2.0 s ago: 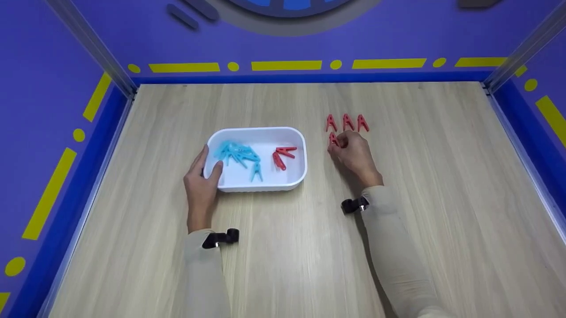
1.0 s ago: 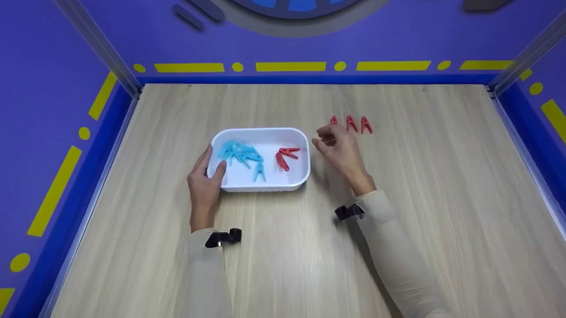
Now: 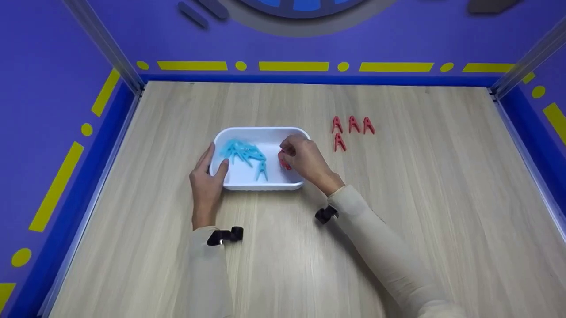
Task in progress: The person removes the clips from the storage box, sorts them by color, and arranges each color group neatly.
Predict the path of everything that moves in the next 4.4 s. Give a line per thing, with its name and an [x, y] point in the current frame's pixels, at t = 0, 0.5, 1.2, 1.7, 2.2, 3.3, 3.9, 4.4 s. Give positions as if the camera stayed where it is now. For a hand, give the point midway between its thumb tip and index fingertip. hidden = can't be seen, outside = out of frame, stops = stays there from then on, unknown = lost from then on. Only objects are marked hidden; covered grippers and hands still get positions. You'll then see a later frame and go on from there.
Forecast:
red clothespin: [283, 161] [279, 162] [275, 159] [279, 155] [312, 142] [356, 139] stops
right hand: [285, 157] [285, 164] [283, 165] [288, 162] [319, 150] [360, 146] stops

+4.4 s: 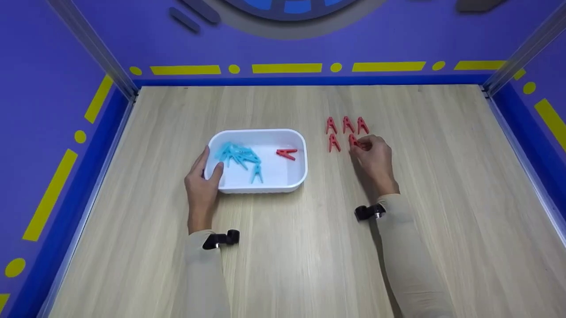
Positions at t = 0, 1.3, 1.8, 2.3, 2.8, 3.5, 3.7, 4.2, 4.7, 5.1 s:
red clothespin: [287, 154] [287, 154] [287, 154] [287, 154] [284, 153] [283, 156] [284, 157] [280, 154] [300, 147] [329, 142]
right hand: [358, 148] [356, 145] [334, 139] [300, 145] [284, 154] [284, 158] [285, 159] [282, 161] [302, 152] [331, 145]

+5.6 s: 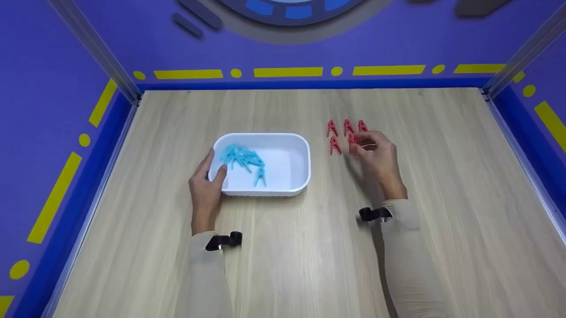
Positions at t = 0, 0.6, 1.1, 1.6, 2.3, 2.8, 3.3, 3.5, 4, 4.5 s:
red clothespin: [353, 140] [369, 138] [368, 139] [366, 145] stops
right hand: [356, 145] [372, 142] [371, 144] [371, 146] [371, 151] [373, 145] [344, 142] [327, 145] [283, 160] [265, 173]

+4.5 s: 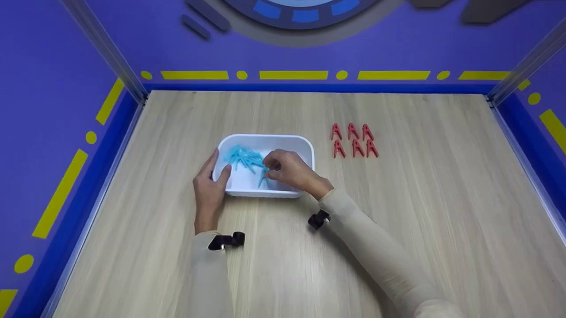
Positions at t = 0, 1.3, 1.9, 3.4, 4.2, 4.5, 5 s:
light blue clothespin: [264, 178] [263, 177] [265, 174] [329, 149] [343, 160] stops
right hand: [268, 175] [269, 180] [271, 178] [332, 156] [348, 167] [347, 170] [344, 171]

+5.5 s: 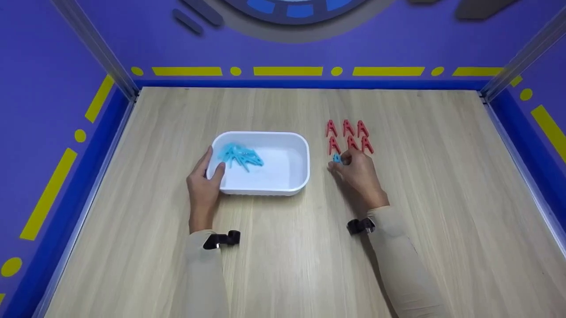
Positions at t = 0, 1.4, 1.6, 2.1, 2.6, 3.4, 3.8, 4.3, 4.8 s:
light blue clothespin: [254, 160] [254, 160] [254, 160] [255, 159] [257, 158] [259, 147] [274, 150] [305, 148] [327, 143]
right hand: [339, 165] [262, 162] [260, 162] [264, 164] [267, 162] [270, 153] [285, 156] [317, 155] [338, 150]

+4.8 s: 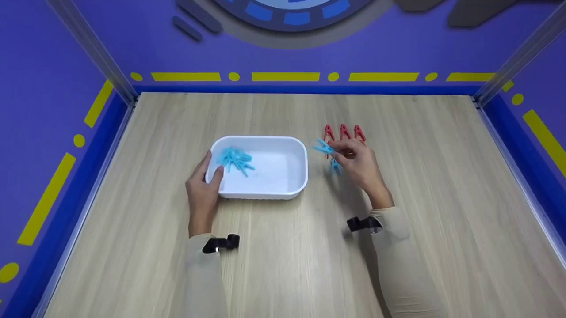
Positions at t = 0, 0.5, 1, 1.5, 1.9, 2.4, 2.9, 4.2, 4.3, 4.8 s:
light blue clothespin: [324, 148] [339, 147] [350, 152] [354, 163] stops
right hand: [335, 154] [351, 154] [360, 158] [364, 167] [365, 172] [360, 172] [361, 166] [357, 168] stops

